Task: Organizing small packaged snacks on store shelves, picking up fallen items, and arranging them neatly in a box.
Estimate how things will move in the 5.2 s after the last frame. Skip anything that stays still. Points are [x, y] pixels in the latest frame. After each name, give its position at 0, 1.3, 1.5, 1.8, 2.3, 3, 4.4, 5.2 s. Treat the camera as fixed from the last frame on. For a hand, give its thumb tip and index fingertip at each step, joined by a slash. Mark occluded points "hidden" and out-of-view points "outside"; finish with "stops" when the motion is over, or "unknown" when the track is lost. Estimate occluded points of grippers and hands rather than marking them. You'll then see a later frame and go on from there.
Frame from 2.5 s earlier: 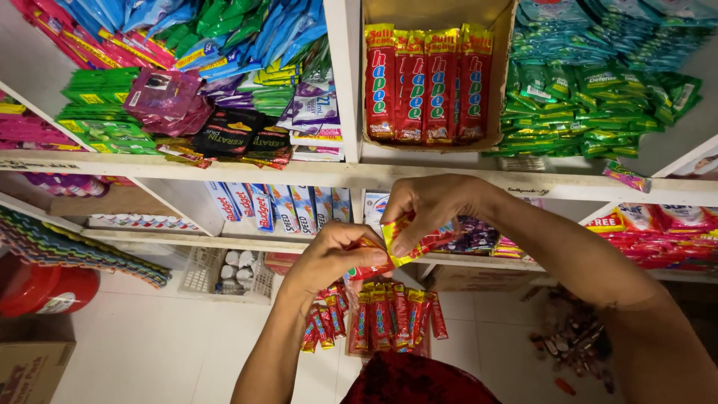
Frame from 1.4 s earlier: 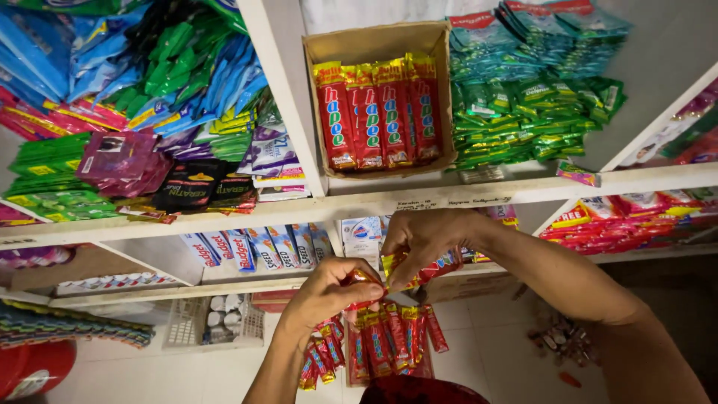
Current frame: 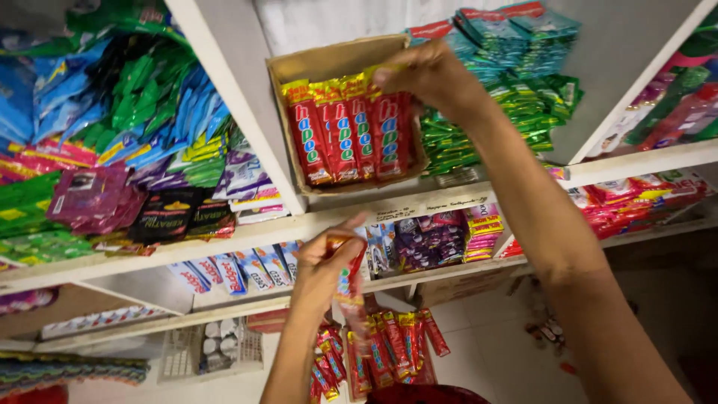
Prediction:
red Hapee toothpaste sachet: [389, 129] [393, 121] [400, 127] [391, 108] [387, 104] [385, 119] stops
red Hapee toothpaste sachet: hidden hidden hidden hidden hidden [362, 233] [362, 260] [372, 305]
strip of red Hapee toothpaste sachets: [351, 290] [383, 251] [388, 250] [390, 250] [371, 242] [373, 274] [332, 327] [336, 344]
left hand: [358, 245]/[360, 240] [414, 172]/[400, 159] [415, 171]/[410, 168] [408, 173]/[403, 163] [373, 178]/[380, 176] [357, 187]/[368, 183] [327, 299]/[332, 302] [338, 319]/[342, 318]
right hand: [379, 73]/[377, 78] [393, 68]/[380, 62] [381, 72]/[378, 61] [402, 143]/[406, 136] [395, 154]/[394, 143] [363, 273]/[359, 264] [384, 218]/[376, 212] [356, 320]/[360, 316]

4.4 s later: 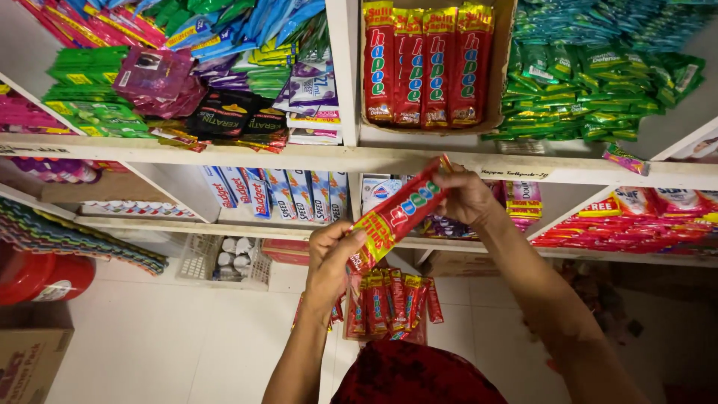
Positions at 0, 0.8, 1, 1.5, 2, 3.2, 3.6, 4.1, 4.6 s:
red Hapee toothpaste sachet: [404, 209] [407, 253] [405, 256] [411, 259] [427, 260] [439, 247] [441, 247] [446, 245] [450, 212]
strip of red Hapee toothpaste sachets: [357, 265] [361, 280] [362, 282] [368, 286] [372, 285] [372, 282] [370, 281] [370, 275] [359, 278]
left hand: [362, 236]/[365, 241] [368, 258]/[372, 258] [370, 267]/[374, 261] [383, 269]/[382, 264] [384, 261]/[387, 266] [392, 273]/[395, 272] [394, 282]/[400, 271] [391, 273]/[391, 270] [372, 254]/[374, 250]
right hand: [438, 172]/[429, 165] [389, 262]/[392, 261] [392, 266]/[398, 265] [393, 268]/[391, 254] [397, 262]/[404, 261] [407, 272]/[411, 269] [416, 277]/[410, 267] [412, 268]/[414, 263] [420, 204]/[420, 213]

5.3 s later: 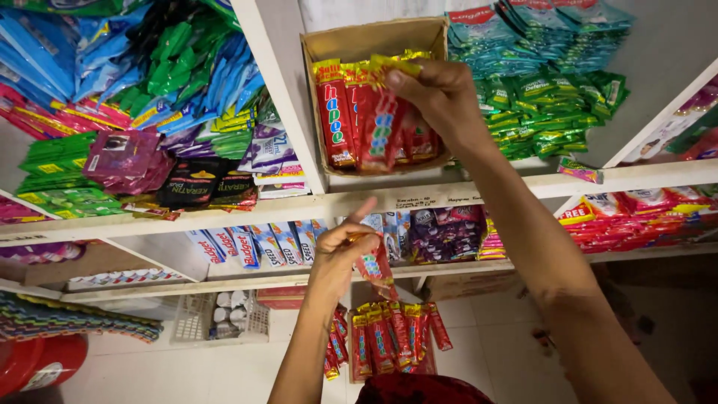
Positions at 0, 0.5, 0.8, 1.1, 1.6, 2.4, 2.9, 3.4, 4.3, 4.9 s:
red Hapee toothpaste sachet: [384, 121] [347, 119] [342, 114] [331, 114] [333, 114] [351, 115] stops
red Hapee toothpaste sachet: [371, 263] [368, 247] [367, 239] [365, 235] [364, 241] [343, 215] [336, 220] [348, 215] [357, 292] [376, 275]
strip of red Hapee toothpaste sachets: [379, 281] [370, 274] [374, 266] [370, 264] [368, 268] [358, 259] [362, 293] [350, 295] [337, 310] [338, 316]
left hand: [376, 243]/[375, 235] [377, 225]/[375, 218] [372, 214]/[371, 207] [370, 213]/[369, 205] [370, 217]/[368, 210] [338, 176]/[334, 172] [319, 214]/[323, 198] [341, 275]/[347, 269] [339, 276]/[345, 280] [342, 292]/[345, 286]
right hand: [392, 76]/[387, 85] [344, 71]/[348, 89] [336, 88]/[346, 61] [341, 126]/[348, 104] [350, 155]/[346, 127] [369, 247]/[355, 230] [359, 270]/[347, 257] [357, 257]/[349, 247] [355, 289]/[340, 266] [363, 291]/[359, 281]

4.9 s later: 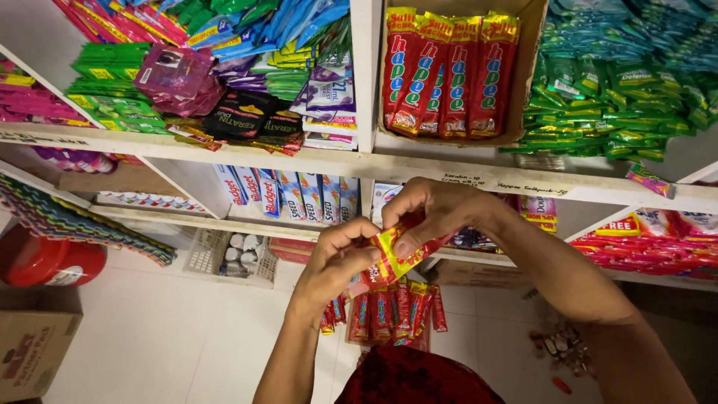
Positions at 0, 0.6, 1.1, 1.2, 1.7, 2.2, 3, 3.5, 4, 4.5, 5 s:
red Hapee toothpaste sachet: [415, 244] [415, 240] [431, 245] [431, 246] [432, 238] [439, 242] [465, 232] [476, 160] [445, 112] [433, 106] [441, 87]
strip of red Hapee toothpaste sachets: [370, 275] [371, 276] [376, 275] [375, 276] [376, 270] [374, 275] [350, 282] [385, 257] [396, 257] [403, 230] [404, 223]
left hand: [378, 253]/[382, 248] [383, 252]/[383, 247] [385, 253]/[385, 254] [385, 253]/[385, 253] [388, 262]/[389, 250] [395, 269]/[396, 265] [376, 271]/[378, 266] [397, 237]/[399, 230] [419, 226]/[420, 218] [424, 212]/[424, 205] [432, 188]/[432, 183]
right hand: [401, 256]/[396, 246] [395, 261]/[392, 250] [395, 255]/[400, 254] [395, 253]/[399, 255] [411, 264]/[402, 254] [411, 269]/[411, 262] [430, 250]/[432, 245] [463, 94]/[453, 97] [440, 41]/[437, 42] [419, 46]/[423, 55] [440, 23]/[438, 29]

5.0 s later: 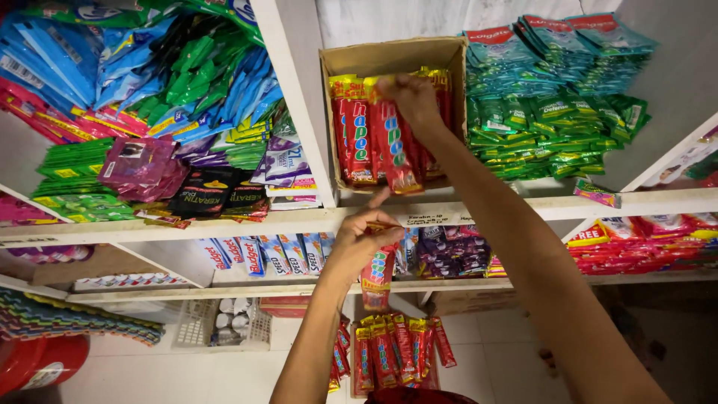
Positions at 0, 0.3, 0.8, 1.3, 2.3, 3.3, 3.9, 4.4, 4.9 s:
red Hapee toothpaste sachet: [393, 137] [398, 124] [388, 131] [380, 127] [384, 132] stops
strip of red Hapee toothpaste sachets: [378, 273] [385, 264] [380, 272] [382, 265] [376, 265] [378, 266] [370, 244] [372, 240] [380, 252]
left hand: [399, 234]/[398, 229] [403, 232]/[401, 229] [399, 233]/[398, 227] [395, 228]/[392, 222] [386, 225]/[385, 221] [385, 227]/[383, 222] [365, 199]/[363, 194] [381, 279]/[375, 256] [360, 288]/[363, 285]
right hand: [380, 84]/[379, 89] [398, 70]/[401, 78] [387, 139]/[403, 89] [384, 180]/[376, 136] [363, 153]/[348, 126] [370, 164]/[365, 133] [388, 268]/[373, 252] [372, 258]/[367, 250] [407, 192]/[395, 167]

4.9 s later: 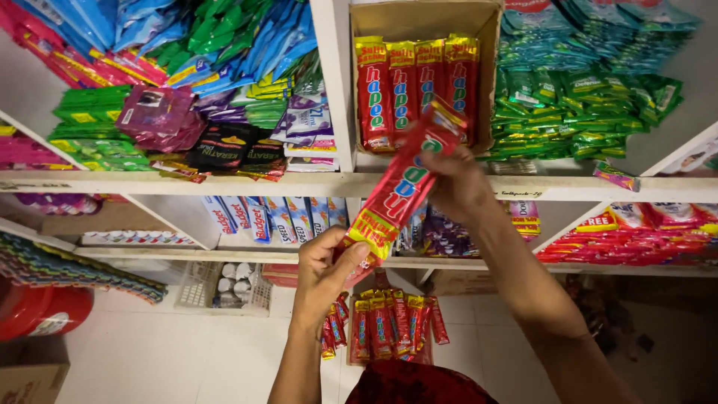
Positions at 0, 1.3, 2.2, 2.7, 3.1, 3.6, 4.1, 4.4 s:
strip of red Hapee toothpaste sachets: [387, 213] [379, 270] [378, 269] [380, 274] [379, 272] [377, 272] [376, 271] [362, 281]
left hand: [365, 247]/[367, 245] [376, 277]/[380, 269] [371, 258]/[374, 263] [369, 260]/[372, 262] [369, 257]/[370, 263] [377, 284]/[373, 280] [375, 280]/[377, 279] [374, 277]/[377, 274]
right hand: [421, 155]/[410, 130] [394, 266]/[386, 256] [386, 265]/[382, 258] [381, 264]/[383, 262] [389, 264]/[387, 259] [395, 279]/[385, 274] stops

